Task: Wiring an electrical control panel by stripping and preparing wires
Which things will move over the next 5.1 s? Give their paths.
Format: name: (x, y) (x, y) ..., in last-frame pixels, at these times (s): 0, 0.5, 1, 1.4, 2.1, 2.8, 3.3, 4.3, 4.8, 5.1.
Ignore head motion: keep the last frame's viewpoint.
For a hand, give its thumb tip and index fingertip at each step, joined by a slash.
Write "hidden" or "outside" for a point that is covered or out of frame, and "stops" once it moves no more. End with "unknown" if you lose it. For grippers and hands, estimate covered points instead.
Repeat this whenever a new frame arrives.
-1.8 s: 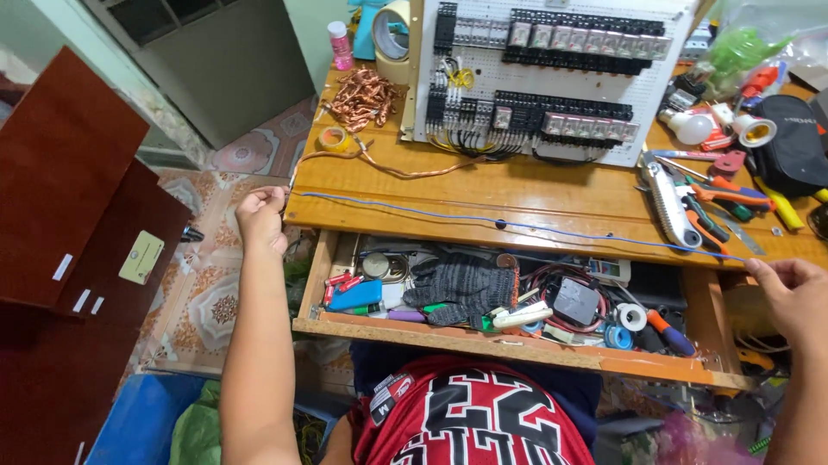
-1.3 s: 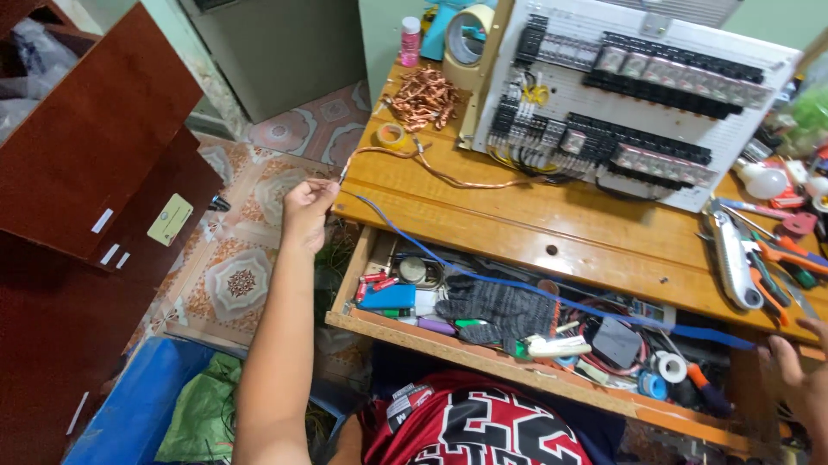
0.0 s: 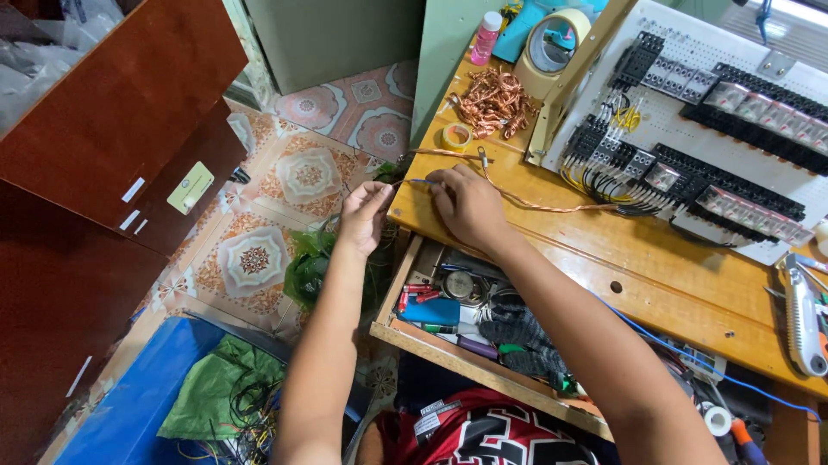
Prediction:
long blue insulated wire: (634, 323) (641, 329) (613, 317) (615, 318) (606, 308) (631, 352) (600, 325) (601, 330) stops
left hand: (392, 188)/(388, 187) (391, 192)/(398, 189) (381, 191)/(392, 195) (379, 197)/(392, 187) (382, 197)/(393, 188) (385, 192)/(391, 193) (403, 172)/(401, 175) (387, 197)/(391, 200) (399, 170)/(400, 173) (397, 192)/(400, 191)
right hand: (434, 190)/(430, 180) (421, 186)/(419, 179) (419, 190)/(416, 177) (419, 185)/(412, 175) (420, 184)/(417, 176) (426, 204)/(422, 200) stops

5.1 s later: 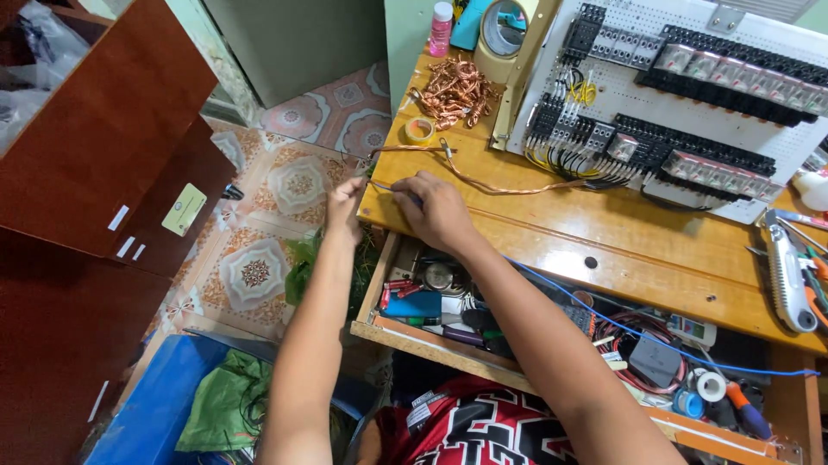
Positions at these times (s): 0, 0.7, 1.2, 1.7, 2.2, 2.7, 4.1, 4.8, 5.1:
long blue insulated wire: (582, 304) (584, 305) (582, 304) (458, 208) (591, 248) (601, 262) (699, 292) stops
silver utility knife: (788, 276) (788, 276) (788, 276) (788, 276) (788, 276) (788, 276) (788, 276) (775, 251) (778, 251)
left hand: (371, 188)/(374, 187) (356, 179)/(366, 185) (373, 177)/(371, 176) (378, 180)/(379, 178) (357, 182)/(367, 181) (354, 181)/(362, 179) (477, 281)/(462, 289) (379, 211)/(360, 221) (363, 192)/(360, 190)
right hand: (396, 197)/(393, 190) (397, 197)/(392, 190) (397, 196)/(394, 190) (482, 217)/(480, 212) (676, 271)/(674, 272) (726, 310)/(727, 318) (596, 389)/(587, 351) (762, 265)/(792, 249) (763, 269)/(793, 242)

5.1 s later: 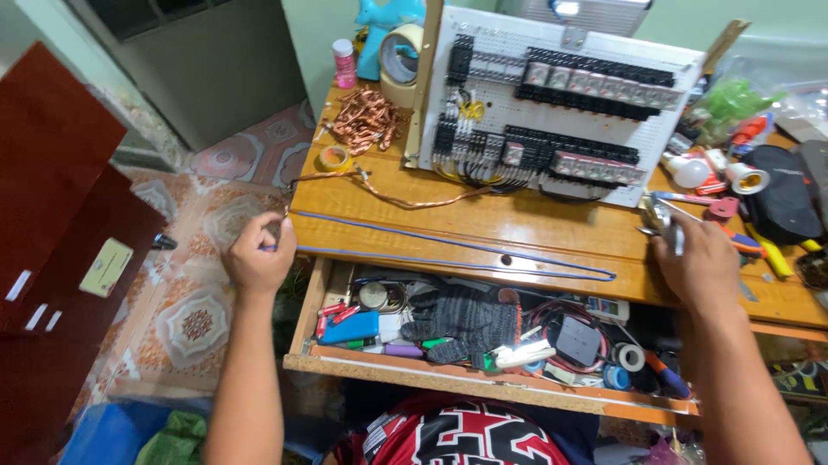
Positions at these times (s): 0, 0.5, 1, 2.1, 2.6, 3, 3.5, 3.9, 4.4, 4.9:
long blue insulated wire: (600, 271) (535, 260) (577, 274) stops
silver utility knife: (665, 226) (527, 221) (305, 211) (301, 214) (307, 215) (310, 217) (324, 218) (317, 219) stops
left hand: (283, 222)/(280, 220) (261, 226)/(282, 208) (258, 229)/(281, 208) (260, 232)/(278, 209) (259, 233)/(277, 208) (259, 234)/(278, 209) (259, 234)/(280, 208) (268, 235)/(303, 221) (274, 238)/(308, 216) (273, 237)/(308, 216)
right hand: (657, 243)/(674, 216) (525, 240)/(509, 201) (318, 217)/(315, 211) (312, 218)/(311, 218) (320, 219)/(316, 218) (328, 221)/(320, 219) (338, 225)/(331, 219) stops

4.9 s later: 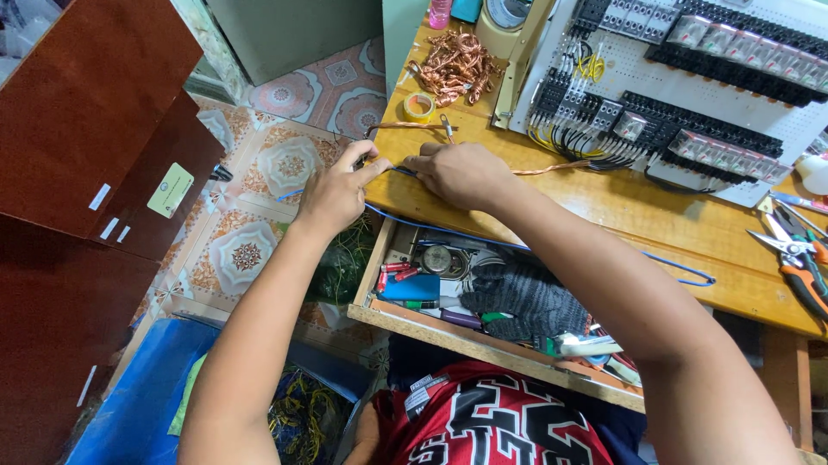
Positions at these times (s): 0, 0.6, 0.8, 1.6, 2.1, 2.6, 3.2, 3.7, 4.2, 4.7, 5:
silver utility knife: (404, 169) (407, 168) (409, 169) (425, 173) (424, 171) (422, 170) (423, 174) (431, 175) (443, 178) (446, 176) (458, 180)
left hand: (356, 183)/(392, 166) (355, 180)/(391, 164) (356, 180)/(391, 166) (373, 204)/(356, 217) (384, 156)/(365, 169) (405, 166)/(398, 168) (400, 162)/(397, 161) (400, 160)/(399, 161) (399, 160)/(399, 162) (428, 170)/(402, 160) (426, 171)/(401, 160)
right hand: (422, 176)/(416, 170) (431, 174)/(414, 166) (434, 176)/(420, 170) (441, 183)/(432, 175) (440, 182)/(433, 176) (439, 181)/(434, 175) (448, 178)/(438, 178) (459, 181)/(444, 177) (466, 182)/(457, 185) (466, 179)/(458, 185) (475, 185)/(475, 191)

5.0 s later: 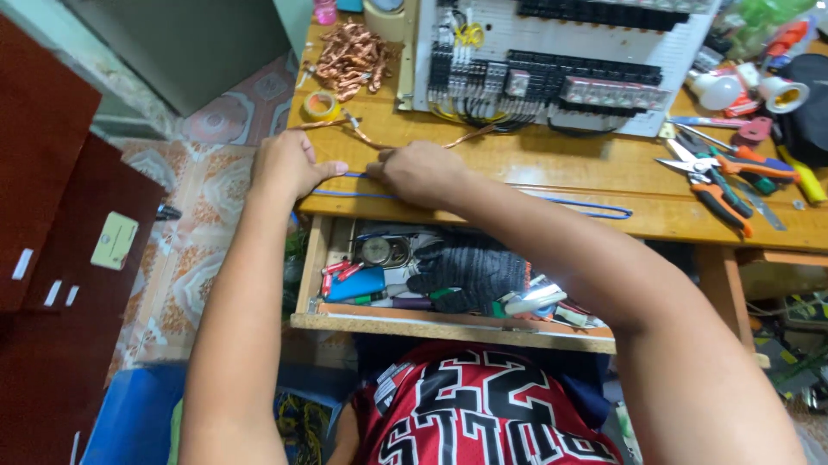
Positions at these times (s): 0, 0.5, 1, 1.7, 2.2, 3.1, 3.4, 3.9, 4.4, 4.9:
silver utility knife: (370, 174) (381, 175) (395, 177) (383, 177) (384, 175) (402, 177) (396, 185) (384, 186) stops
left hand: (341, 171)/(314, 166) (343, 170)/(314, 166) (342, 172)/(317, 165) (356, 174)/(323, 166) (358, 176)/(324, 168) (358, 172)/(331, 164) (364, 178)/(361, 173) (360, 183)/(345, 182) stops
right hand: (387, 176)/(391, 182) (397, 177)/(399, 179) (411, 181)/(409, 178) (398, 184)/(398, 180) (399, 181)/(395, 179) (418, 183)/(413, 178) (411, 191)/(408, 185) (398, 195)/(394, 188) (399, 192)/(398, 188) (410, 194)/(396, 185)

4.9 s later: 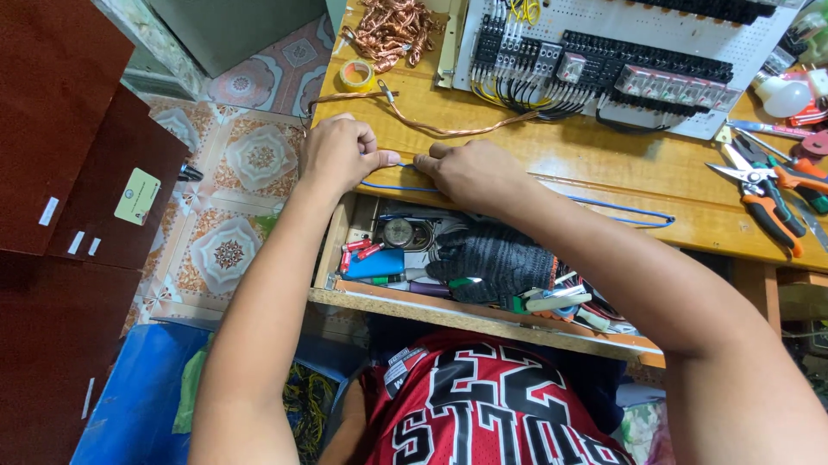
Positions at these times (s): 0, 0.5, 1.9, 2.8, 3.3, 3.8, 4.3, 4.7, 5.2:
silver utility knife: (414, 165) (428, 168) (425, 168) (441, 171) (451, 172) (469, 176) (481, 179) (499, 179) (523, 194)
left hand: (392, 158)/(370, 156) (393, 159)/(369, 158) (392, 156)/(367, 158) (394, 157)/(369, 160) (392, 158)/(367, 158) (393, 159)/(369, 158) (393, 159)/(369, 158) (390, 161)/(354, 153) (373, 185)/(343, 192)
right hand: (441, 176)/(426, 165) (444, 174)/(434, 164) (450, 177)/(432, 166) (466, 179)/(446, 168) (478, 181)/(456, 170) (495, 182)/(477, 176) (509, 187)/(493, 179) (515, 186)/(506, 174) (523, 214)/(516, 182)

